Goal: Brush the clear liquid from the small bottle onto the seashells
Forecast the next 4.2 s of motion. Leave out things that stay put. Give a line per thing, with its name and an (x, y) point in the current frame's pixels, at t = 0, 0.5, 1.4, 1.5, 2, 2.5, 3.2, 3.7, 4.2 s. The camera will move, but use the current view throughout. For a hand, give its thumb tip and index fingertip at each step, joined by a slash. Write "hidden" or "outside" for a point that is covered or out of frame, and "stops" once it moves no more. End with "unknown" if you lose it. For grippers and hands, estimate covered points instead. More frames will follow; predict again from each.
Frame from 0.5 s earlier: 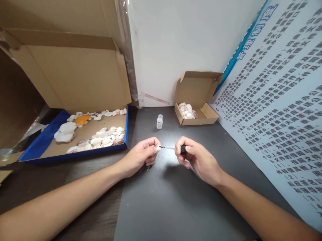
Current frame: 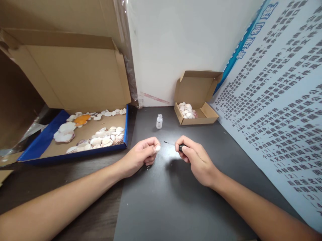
small white seashell: (157, 148) (165, 159) (165, 162) (165, 161) (166, 163) (169, 165) stops
black bottle cap with brush: (180, 147) (177, 154) stops
left hand: (161, 150)/(155, 151) (166, 161)/(161, 163) (166, 164)/(162, 165) (166, 163)/(162, 166) (166, 165)/(163, 167) (169, 167)/(166, 170) (170, 166)/(166, 169) stops
right hand: (181, 147)/(178, 154) (168, 155)/(168, 159) (170, 160)/(170, 162) (170, 159)/(170, 161) (170, 161)/(169, 163) (170, 165)/(173, 165) (171, 160)/(171, 163) (172, 165)/(173, 166) (172, 162)/(172, 164)

